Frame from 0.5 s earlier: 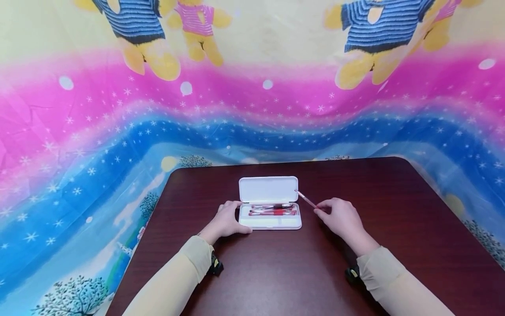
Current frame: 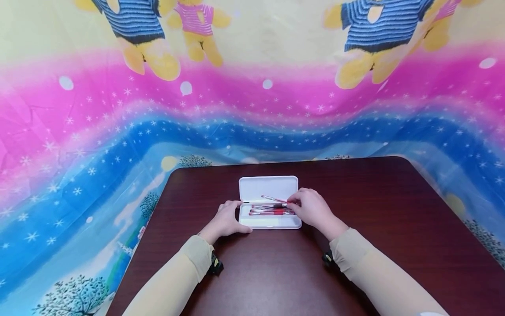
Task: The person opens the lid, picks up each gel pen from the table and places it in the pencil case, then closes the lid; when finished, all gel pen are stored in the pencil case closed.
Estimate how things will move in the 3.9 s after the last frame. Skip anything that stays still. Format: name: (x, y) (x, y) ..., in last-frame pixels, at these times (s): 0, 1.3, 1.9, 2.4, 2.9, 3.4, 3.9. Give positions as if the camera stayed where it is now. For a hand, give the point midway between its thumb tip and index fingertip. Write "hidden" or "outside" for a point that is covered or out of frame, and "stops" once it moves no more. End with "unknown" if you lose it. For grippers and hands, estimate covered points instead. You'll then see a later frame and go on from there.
red gel pen: (278, 200) (269, 206) (271, 206) (271, 206) hidden hidden hidden
white pencil case with hinged lid: (270, 201) (270, 201) (269, 200) (269, 201) (269, 207) (267, 212) hidden
right hand: (291, 206) (276, 210) (298, 175) (290, 181) (286, 198) (285, 215) unknown

